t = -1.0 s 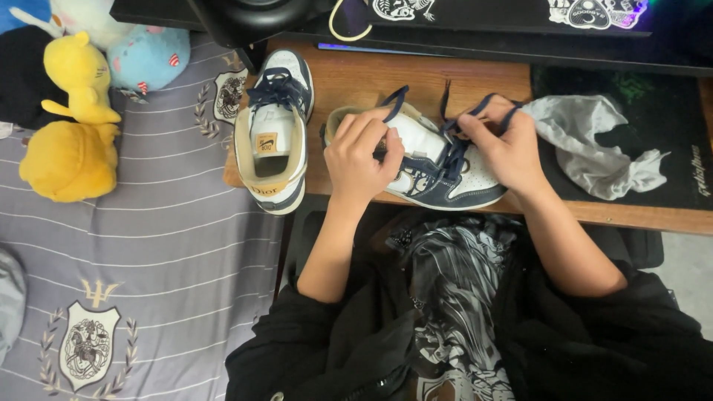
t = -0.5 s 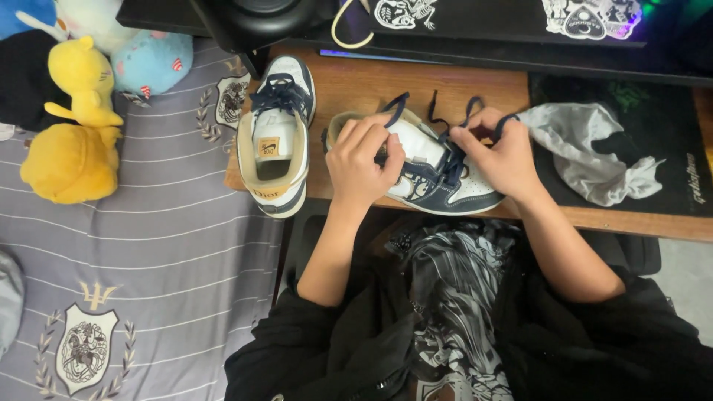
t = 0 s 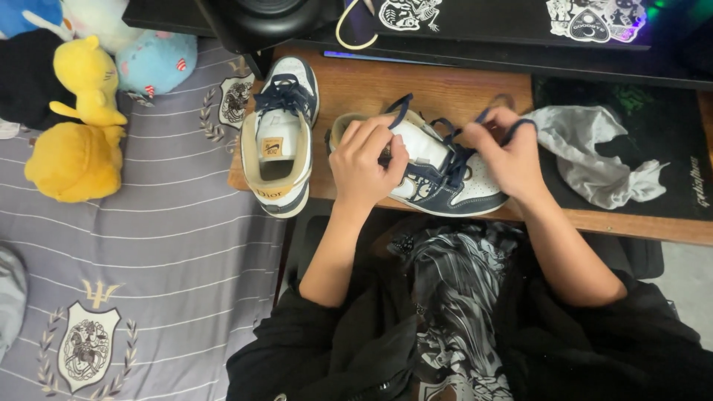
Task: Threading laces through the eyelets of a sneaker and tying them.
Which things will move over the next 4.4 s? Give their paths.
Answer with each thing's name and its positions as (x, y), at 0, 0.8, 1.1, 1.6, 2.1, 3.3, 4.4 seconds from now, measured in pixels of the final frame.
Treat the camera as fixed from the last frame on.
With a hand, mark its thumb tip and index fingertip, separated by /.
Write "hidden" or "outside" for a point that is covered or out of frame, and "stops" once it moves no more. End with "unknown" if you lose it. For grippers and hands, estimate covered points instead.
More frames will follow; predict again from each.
navy blue shoelace: (461, 140) (461, 143) (475, 139) (460, 151) (484, 154) (456, 166) (457, 160)
right hand: (469, 126)/(475, 132) (459, 135)/(463, 138) (500, 113)/(500, 124) (450, 146)/(451, 137) (540, 99)/(532, 109) (445, 175)/(445, 168) (443, 170)/(439, 153)

